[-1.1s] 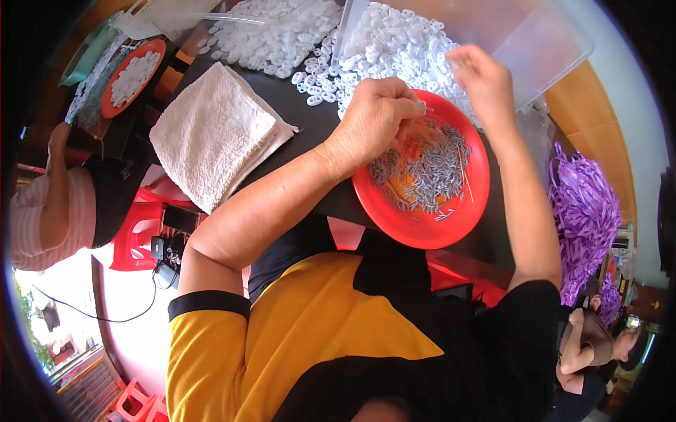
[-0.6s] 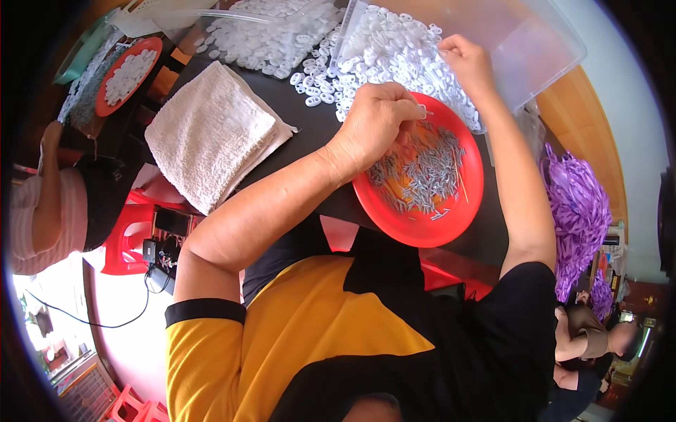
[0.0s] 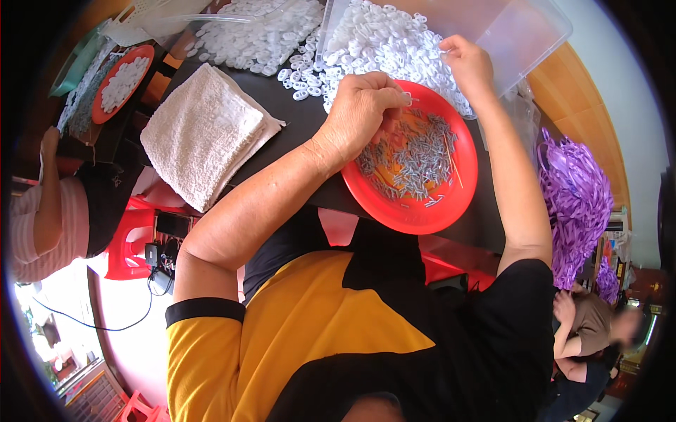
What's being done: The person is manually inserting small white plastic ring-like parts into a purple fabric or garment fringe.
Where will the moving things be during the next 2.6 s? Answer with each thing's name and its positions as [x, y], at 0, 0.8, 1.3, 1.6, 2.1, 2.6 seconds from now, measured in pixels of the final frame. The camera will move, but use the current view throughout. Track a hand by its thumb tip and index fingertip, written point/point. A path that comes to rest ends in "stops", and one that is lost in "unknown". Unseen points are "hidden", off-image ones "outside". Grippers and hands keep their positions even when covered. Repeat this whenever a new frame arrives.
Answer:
small white plastic ring part: [445, 54] [408, 91] [383, 105] [388, 115] [435, 89] [425, 90]
left hand: [406, 96]/[404, 107] [380, 68]/[388, 69] [379, 58]/[395, 65] [392, 71]/[407, 75] [403, 86]/[402, 90] [404, 90]/[401, 93]
right hand: [441, 53]/[440, 47] [413, 88]/[404, 88] [383, 107]/[379, 100] [391, 115]/[388, 110] [447, 86]/[435, 90] [438, 90]/[426, 93]

